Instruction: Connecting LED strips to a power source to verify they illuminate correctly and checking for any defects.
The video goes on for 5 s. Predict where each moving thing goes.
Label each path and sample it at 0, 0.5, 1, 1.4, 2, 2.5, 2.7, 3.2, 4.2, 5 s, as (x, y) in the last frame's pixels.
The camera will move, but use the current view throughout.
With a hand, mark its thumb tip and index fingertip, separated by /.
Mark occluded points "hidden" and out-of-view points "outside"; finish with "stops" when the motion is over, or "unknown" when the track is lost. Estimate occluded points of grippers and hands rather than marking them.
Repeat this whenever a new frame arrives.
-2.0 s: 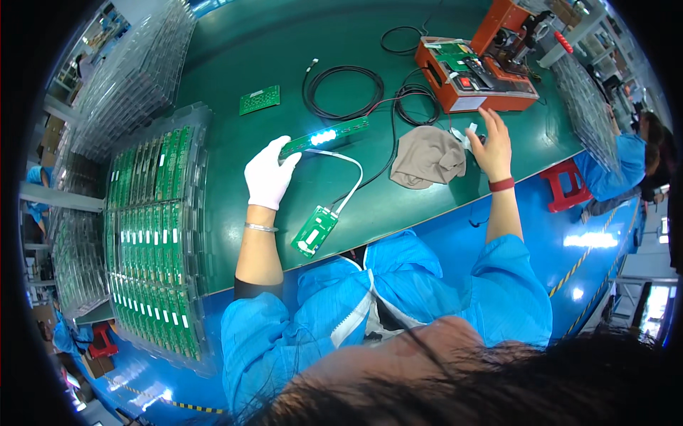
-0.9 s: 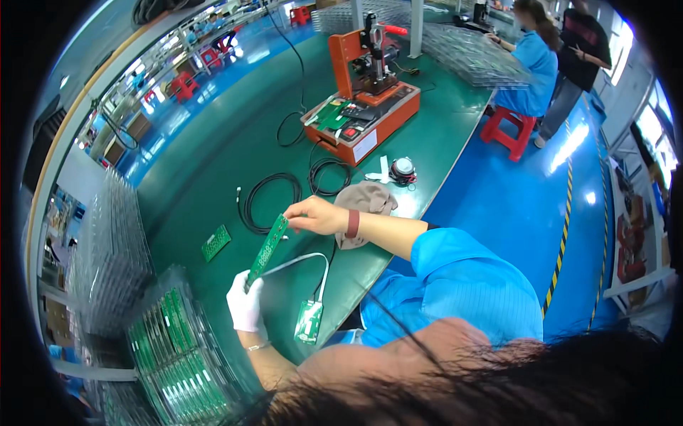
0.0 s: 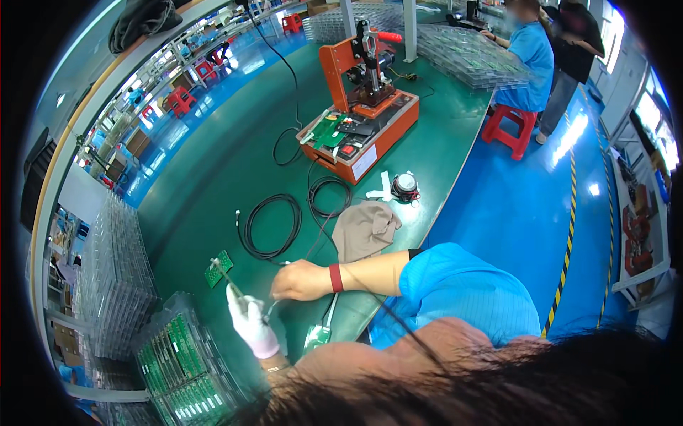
long green LED circuit board: (232, 284) (248, 278) (266, 275) (271, 267) (213, 322) (174, 405) hidden hidden hidden hidden
long green LED circuit board: hidden hidden hidden hidden hidden hidden hidden hidden (137, 389) (253, 279)
white ribbon cable: (274, 307) (340, 304) (302, 287) (348, 289) (354, 285) (320, 245) (321, 243) (331, 259) (354, 297) (336, 304)
left hand: (248, 304)/(229, 286) (268, 298)/(249, 280) (277, 302)/(262, 281) (277, 291)/(260, 275) (217, 355)/(210, 342) outside outside outside/(177, 424) (150, 396)/(147, 397) (254, 287)/(252, 276)
right hand: (276, 294)/(277, 292) (287, 315)/(295, 312) (299, 294)/(295, 296) (302, 278)/(299, 282) (299, 264)/(295, 268) (310, 257)/(309, 262) (315, 252)/(313, 259) (327, 242)/(322, 247) (296, 278)/(293, 281) (272, 289)/(273, 298)

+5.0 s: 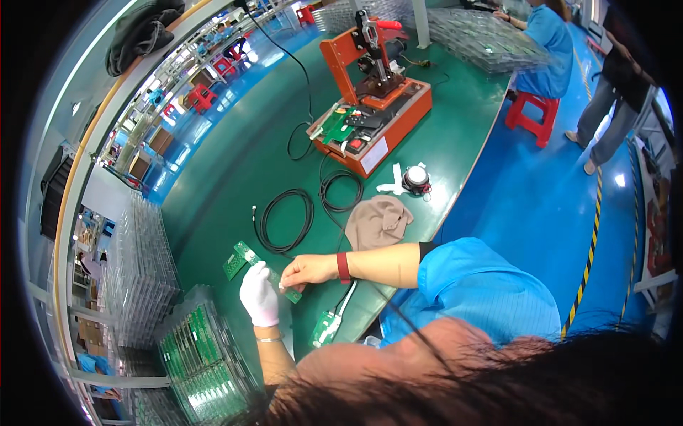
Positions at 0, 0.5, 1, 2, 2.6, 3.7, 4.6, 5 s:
long green LED circuit board: (267, 272) (264, 273) (265, 296) (290, 295) (275, 279) (293, 282) (279, 268) (278, 265)
white ribbon cable: (346, 297) (341, 301) (310, 309) (304, 307) (285, 296) (292, 281) stops
thin red and black power wire: hidden hidden (271, 275) (291, 266) (276, 255) (279, 235) (278, 238) (261, 241)
left hand: (268, 279)/(265, 268) (274, 286)/(273, 276) (254, 291)/(250, 274) (283, 288)/(275, 273) (276, 289)/(271, 273) (295, 301)/(290, 280) (272, 297)/(258, 286) (273, 294)/(259, 286)
right hand: (284, 281)/(285, 290) (299, 303)/(297, 302) (305, 293)/(303, 293) (309, 305)/(311, 303) (301, 286)/(300, 286) (299, 260)/(299, 264) (307, 233)/(303, 218) (371, 159)/(362, 139)

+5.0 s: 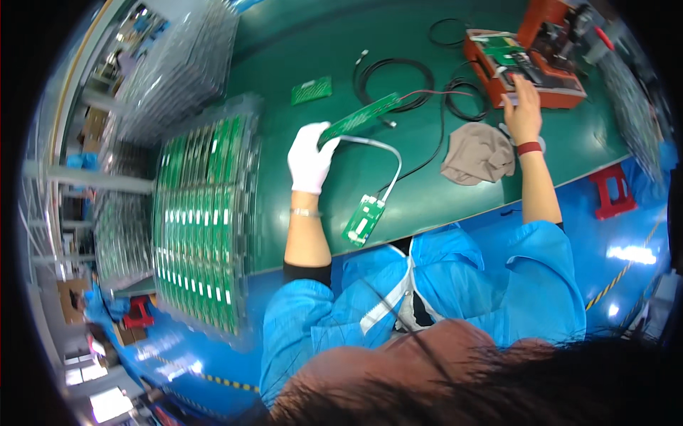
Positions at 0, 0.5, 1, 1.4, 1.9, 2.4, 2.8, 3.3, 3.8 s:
left hand: (333, 143)/(325, 127) (340, 142)/(333, 125) (317, 132)/(321, 128) (318, 131)/(326, 129) (324, 134)/(322, 121) stops
right hand: (506, 95)/(513, 76) (412, 103)/(406, 92) (412, 108)/(402, 109) (411, 109)/(400, 109) (410, 111)/(396, 103) (410, 113)/(394, 102) (411, 114)/(395, 103) (412, 112)/(394, 102) (415, 107)/(396, 100)

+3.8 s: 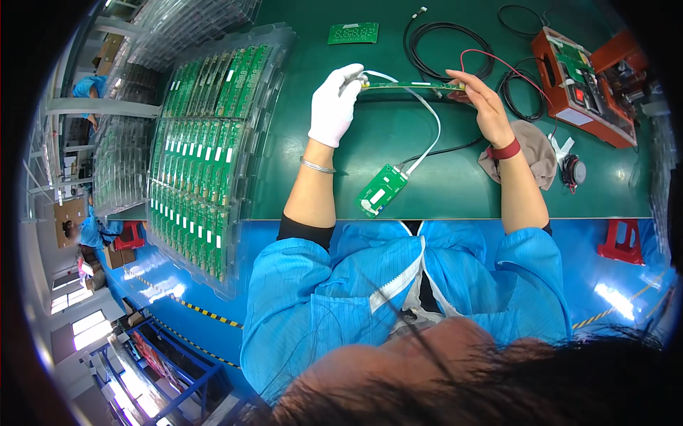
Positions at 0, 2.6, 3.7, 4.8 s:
left hand: (357, 87)/(361, 71) (367, 74)/(376, 79) (352, 79)/(361, 77) (363, 96)/(370, 82)

